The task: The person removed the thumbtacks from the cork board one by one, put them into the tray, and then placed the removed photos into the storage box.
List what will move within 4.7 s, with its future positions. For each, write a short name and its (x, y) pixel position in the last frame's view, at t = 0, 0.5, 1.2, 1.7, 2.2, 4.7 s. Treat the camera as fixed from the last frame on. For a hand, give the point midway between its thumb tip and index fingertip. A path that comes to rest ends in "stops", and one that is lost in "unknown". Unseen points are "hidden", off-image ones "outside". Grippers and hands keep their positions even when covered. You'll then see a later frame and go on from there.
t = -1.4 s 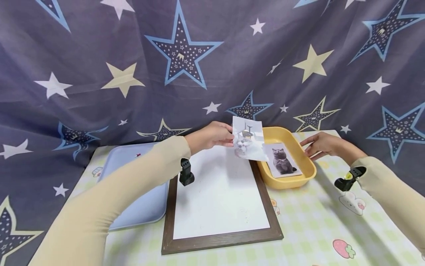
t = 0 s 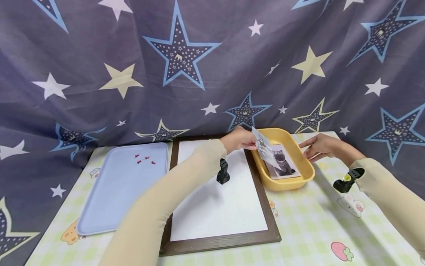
white cat photo: (265, 149) (267, 153) (271, 155) (274, 160) (273, 160) (279, 160)
left hand: (249, 142) (251, 145) (253, 146) (257, 143) (263, 141) (265, 142)

